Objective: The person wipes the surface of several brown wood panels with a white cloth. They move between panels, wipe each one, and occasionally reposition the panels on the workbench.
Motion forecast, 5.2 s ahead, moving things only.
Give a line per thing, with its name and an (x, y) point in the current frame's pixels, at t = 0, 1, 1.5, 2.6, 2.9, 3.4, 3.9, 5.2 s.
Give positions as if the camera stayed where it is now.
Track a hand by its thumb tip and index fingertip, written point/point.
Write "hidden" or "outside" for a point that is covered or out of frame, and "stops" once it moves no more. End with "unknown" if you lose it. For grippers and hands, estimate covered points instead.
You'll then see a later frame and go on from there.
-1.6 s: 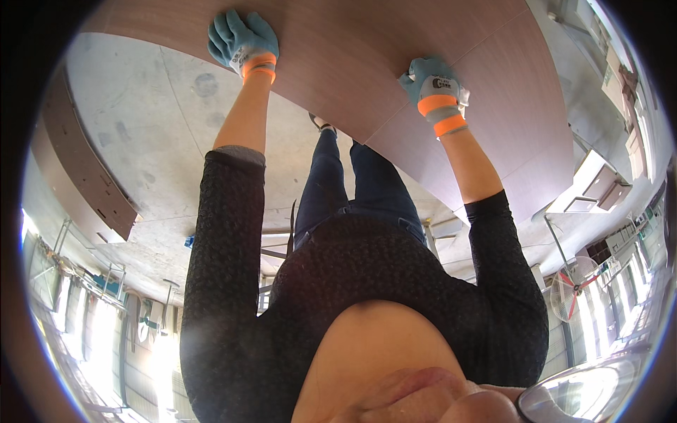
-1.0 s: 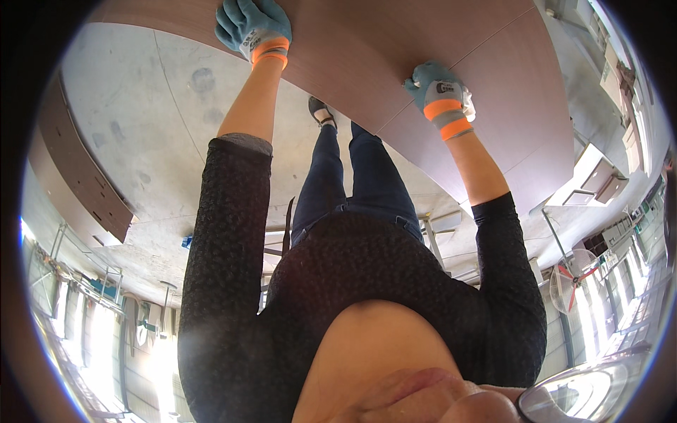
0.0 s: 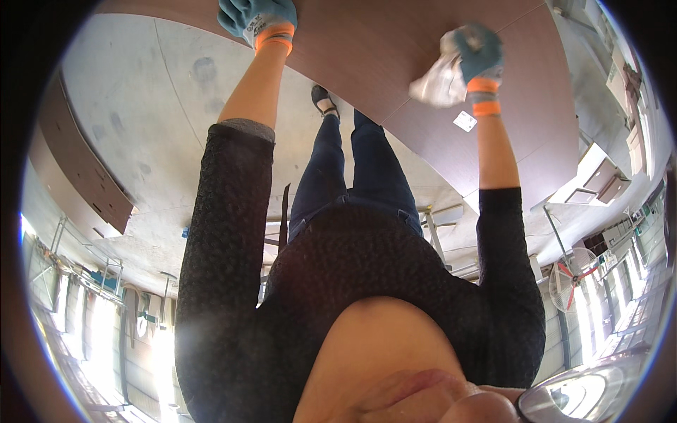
white wiping cloth: (442, 76) (395, 52) (349, 41) outside (304, 109) (423, 29) (445, 20) (459, 22)
left hand: outside (278, 73)/(271, 72) (288, 130)/(287, 130) (285, 141)/(289, 142) (284, 138)/(289, 140) (266, 78)/(257, 77) (250, 24)/(233, 43) (254, 22)/(239, 41)
right hand: (441, 46)/(450, 34) (381, 105)/(384, 101) (333, 88)/(336, 83) outside (317, 111)/(312, 110) (455, 20)/(456, 3) (449, 24)/(468, 14) (427, 58)/(432, 66)

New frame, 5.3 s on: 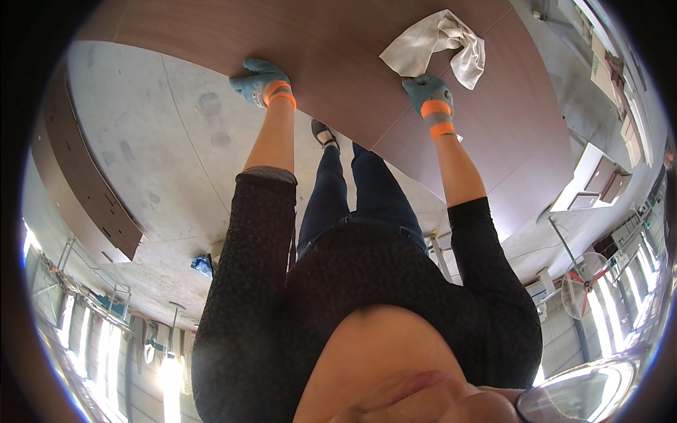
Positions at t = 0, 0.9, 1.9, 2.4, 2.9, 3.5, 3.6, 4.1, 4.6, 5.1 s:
white wiping cloth: (434, 44) (434, 44) (457, 91) (342, 191) (332, 119) (454, 81) (488, 83) outside outside (219, 158)
left hand: (250, 61)/(238, 79) (249, 60)/(238, 78) (243, 106)/(239, 111) (265, 93)/(252, 93) (249, 87)/(233, 95) (247, 67)/(250, 80) (246, 69)/(247, 83) (248, 74)/(252, 87) (230, 131)/(245, 127) (199, 189)/(215, 189)
right hand: (406, 82)/(413, 90) (406, 75)/(414, 80) (454, 89)/(456, 85) (343, 177)/(348, 174) (354, 128)/(352, 121) (453, 89)/(466, 77) (480, 83)/(495, 78) outside outside (209, 152)/(210, 139)

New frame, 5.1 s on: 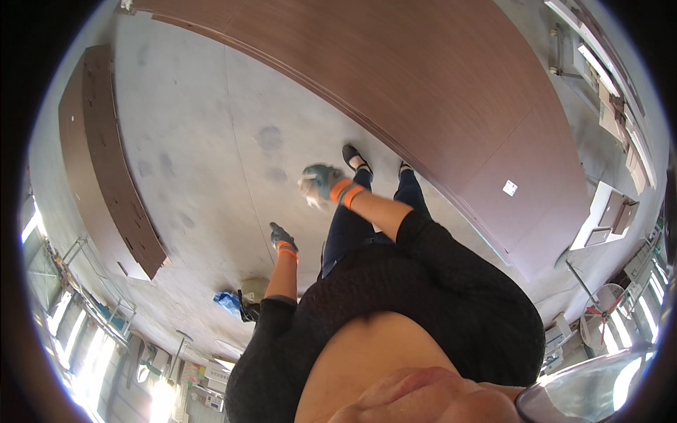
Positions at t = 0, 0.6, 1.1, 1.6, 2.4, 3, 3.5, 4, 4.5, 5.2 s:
white wiping cloth: (312, 190) (360, 98) (490, 78) (468, 8) (220, 107) (214, 73) (428, 97) outside (282, 60) outside
left hand: (269, 220)/(281, 224) (372, 117)/(378, 116) (257, 45)/(245, 44) (203, 41)/(197, 46) (151, 138)/(160, 141) (204, 143)/(210, 150) (201, 158)/(204, 166) (215, 148)/(217, 152) (221, 151)/(221, 158) (238, 137)/(238, 142)
right hand: (308, 182)/(308, 170) (374, 85)/(371, 74) (479, 61)/(503, 58) outside (226, 113)/(222, 102) (221, 84)/(217, 70) (433, 104)/(444, 101) (294, 5)/outside (304, 67)/(305, 59) outside

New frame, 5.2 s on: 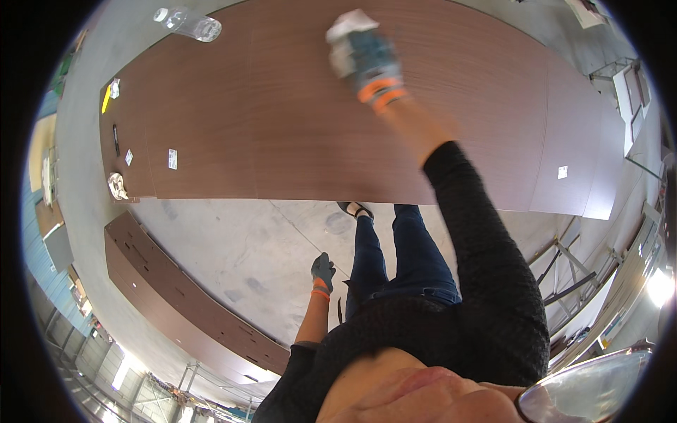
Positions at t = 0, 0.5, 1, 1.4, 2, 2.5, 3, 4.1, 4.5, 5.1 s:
white wiping cloth: (349, 37) (301, 225) (258, 150) (259, 249) (283, 167) (286, 136) (308, 134) (308, 134) (307, 135) (296, 141)
left hand: (324, 253)/(324, 254) (322, 253)/(325, 253) (306, 285)/(311, 286) (306, 287)/(312, 286) (285, 259)/(292, 259) (279, 253)/(288, 254) (269, 251)/(277, 252) (267, 248)/(275, 248) (268, 247)/(276, 247) (256, 241)/(257, 242)
right hand: (358, 65)/(354, 52) (317, 226)/(308, 214) (271, 155)/(266, 146) (257, 255)/(253, 242) (265, 161)/(267, 152) (257, 165)/(253, 161) (269, 168)/(277, 160) (268, 167)/(273, 159) (267, 168)/(273, 161) (251, 177)/(258, 168)

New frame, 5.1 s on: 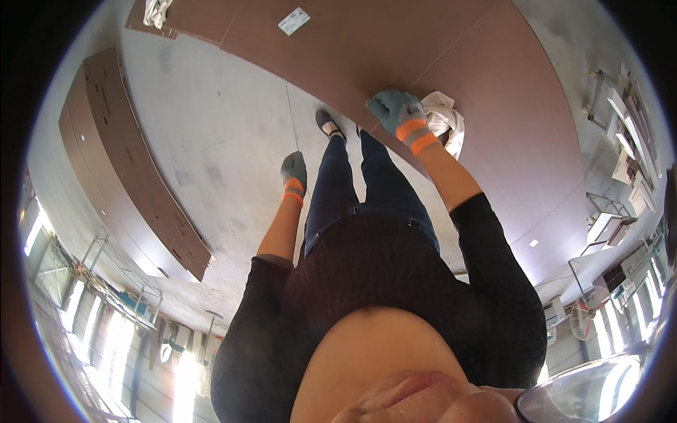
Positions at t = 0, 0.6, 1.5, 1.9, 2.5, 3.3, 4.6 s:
white wiping cloth: (444, 121) (365, 126) outside (247, 128) outside (256, 119) (333, 30)
left hand: (299, 152)/(295, 151) outside outside outside (218, 20)/(205, 18) (177, 45)/(183, 41) (268, 53)/(275, 52)
right hand: (374, 107)/(382, 102) (385, 138)/(370, 118) outside (244, 116)/(234, 111) outside (279, 125)/(276, 125) (347, 41)/(345, 26)

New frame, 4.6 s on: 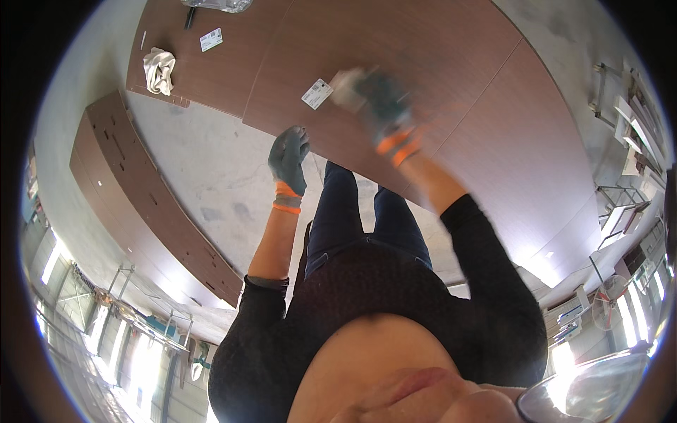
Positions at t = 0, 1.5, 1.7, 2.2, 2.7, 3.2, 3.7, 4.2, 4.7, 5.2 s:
white wiping cloth: (349, 89) (317, 200) (414, 113) (344, 166) (388, 161) stops
left hand: (293, 132)/(298, 126) (292, 148)/(299, 137) (293, 161)/(299, 150) (327, 147)/(322, 138) (385, 120)/(367, 104) stops
right hand: (365, 100)/(360, 84) (329, 177)/(321, 160) (403, 127)/(403, 101) (345, 179)/(333, 166) (459, 115)/(457, 116) (451, 106)/(459, 108) (463, 98)/(468, 105) (464, 92)/(468, 94) (446, 90)/(449, 91) (402, 84)/(411, 79)

